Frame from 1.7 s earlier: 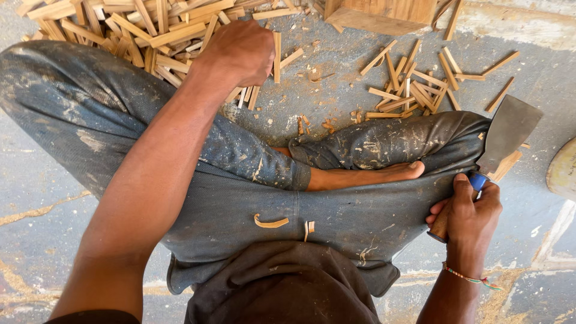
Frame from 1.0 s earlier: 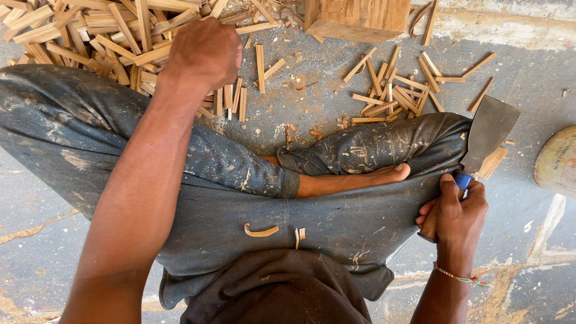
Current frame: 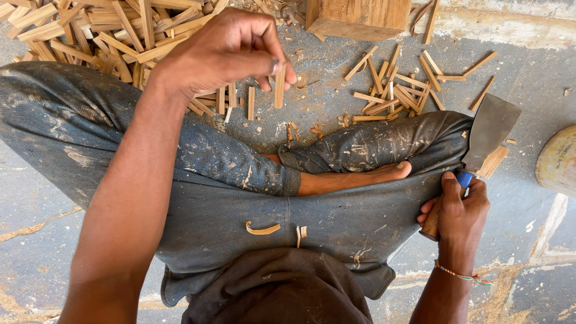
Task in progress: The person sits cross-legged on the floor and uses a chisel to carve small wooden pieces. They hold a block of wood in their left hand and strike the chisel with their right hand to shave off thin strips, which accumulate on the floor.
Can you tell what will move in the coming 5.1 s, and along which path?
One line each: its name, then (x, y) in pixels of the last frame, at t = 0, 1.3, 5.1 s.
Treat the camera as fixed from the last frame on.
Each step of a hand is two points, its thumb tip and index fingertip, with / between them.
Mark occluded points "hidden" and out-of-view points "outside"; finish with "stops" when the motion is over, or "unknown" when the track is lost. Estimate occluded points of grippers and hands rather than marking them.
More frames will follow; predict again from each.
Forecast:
wide-blade chisel with wooden handle and blue collar: (467, 170) (461, 173) (371, 116)
right hand: (449, 171)/(450, 183) (446, 175)/(444, 181) (372, 155)/(376, 121)

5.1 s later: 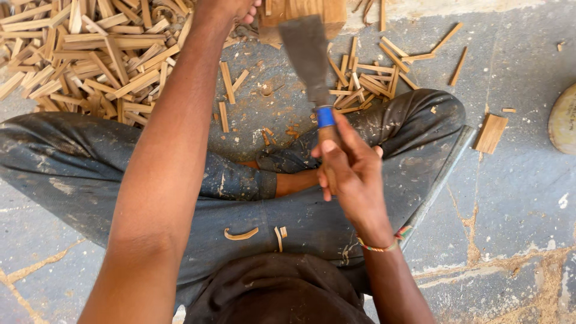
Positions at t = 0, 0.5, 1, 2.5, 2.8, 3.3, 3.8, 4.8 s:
wide-blade chisel with wooden handle and blue collar: (322, 106) (286, 94) (282, 90) (440, 145) (441, 136) (412, 126) (299, 95) (289, 96)
right hand: (327, 144)/(333, 110) (294, 122)/(297, 95) (290, 120)/(294, 95) (432, 170)/(437, 149) (436, 162)/(441, 140) (407, 158)/(414, 131) (308, 128)/(311, 98) (298, 124)/(298, 98)

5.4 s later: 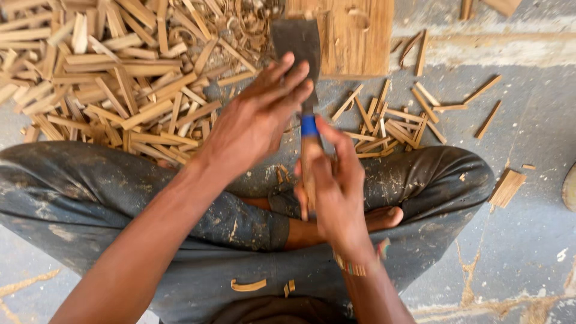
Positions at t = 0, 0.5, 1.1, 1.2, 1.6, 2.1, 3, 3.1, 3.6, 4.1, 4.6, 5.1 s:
wide-blade chisel with wooden handle and blue collar: (308, 117) (412, 137) (398, 188) (395, 181) (392, 174) (392, 172) (390, 169) (387, 168) (389, 169) (382, 169) (325, 154) (317, 143)
thin wooden strip: hidden hidden hidden hidden (325, 53) hidden hidden hidden hidden (307, 21) (313, 22) (313, 22)
left hand: (286, 107)/(308, 86) (286, 56)/(294, 48) outside/(301, 3) (305, 0)/(303, 2) (308, 60)/(312, 48) outside/(301, 6) (270, 1)/(267, 8) (289, 18)/(289, 20) (257, 9)/(262, 8) outside/(300, 4) (295, 134)/(304, 100) (291, 126)/(303, 111)
right hand: (314, 150)/(316, 126) (401, 175)/(418, 142) (388, 226)/(405, 192) (385, 219)/(400, 187) (380, 211)/(396, 178) (382, 210)/(398, 177) (381, 205)/(394, 173) (380, 206)/(392, 173) (379, 205)/(392, 173) (375, 208)/(388, 173) (327, 195)/(337, 154) (318, 184)/(327, 145)

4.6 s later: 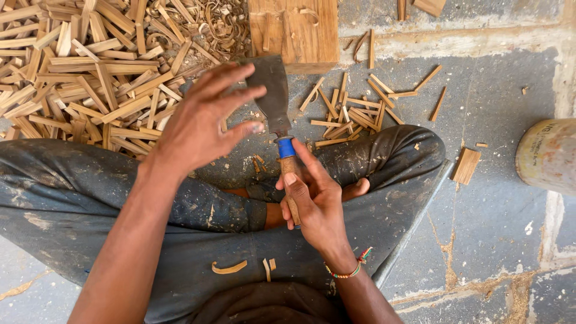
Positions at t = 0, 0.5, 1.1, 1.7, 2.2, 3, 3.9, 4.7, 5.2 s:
wide-blade chisel with wooden handle and blue collar: (284, 140) (276, 131) (275, 133) (275, 87) (408, 194) (392, 235) (335, 226) (320, 176) (265, 136)
thin wooden strip: (266, 34) (266, 34) (266, 34) (271, 27) (275, 21) (258, 63) hidden hidden (251, 24)
left hand: (257, 126)/(261, 94) (254, 121)/(263, 105) (248, 114)/(262, 98) (257, 61)/(265, 54) (274, 32)/(265, 26) (260, 65)/(270, 48) unknown
right hand: (289, 176)/(297, 142) (279, 167)/(287, 134) (280, 166)/(285, 138) (282, 116)/(286, 93) (399, 222)/(413, 199) (375, 245)/(380, 248) (340, 235)/(349, 228) (306, 214)/(313, 181) (276, 162)/(271, 139)

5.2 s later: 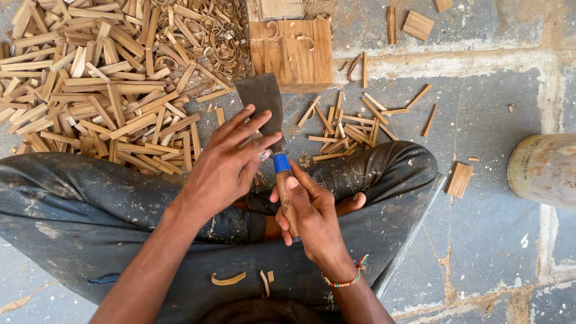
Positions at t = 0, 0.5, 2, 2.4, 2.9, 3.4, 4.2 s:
wide-blade chisel with wooden handle and blue collar: (279, 156) (277, 136) (275, 139) (278, 116) (291, 160) (285, 145) (374, 215)
left hand: (259, 158)/(279, 140) (256, 129)/(277, 114) (259, 138)/(272, 122) (257, 113)/(273, 97) (271, 164)/(288, 144) (266, 145)/(281, 127) (260, 78)/(261, 64)
right hand: (290, 180)/(284, 158) (289, 152)/(276, 142) (289, 160)/(276, 143) (291, 133)/(278, 122) (305, 184)/(295, 162) (299, 164)/(284, 149) (385, 248)/(368, 219)

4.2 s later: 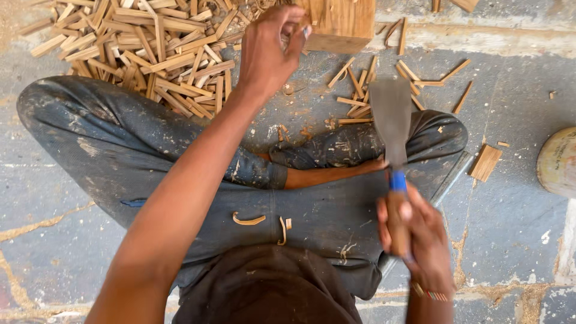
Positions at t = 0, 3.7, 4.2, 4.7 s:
wide-blade chisel with wooden handle and blue collar: (397, 173) (337, 249) stops
right hand: (404, 204)/(390, 180) (381, 90)/(361, 99) (375, 80)/(358, 92) (323, 105)/(313, 110)

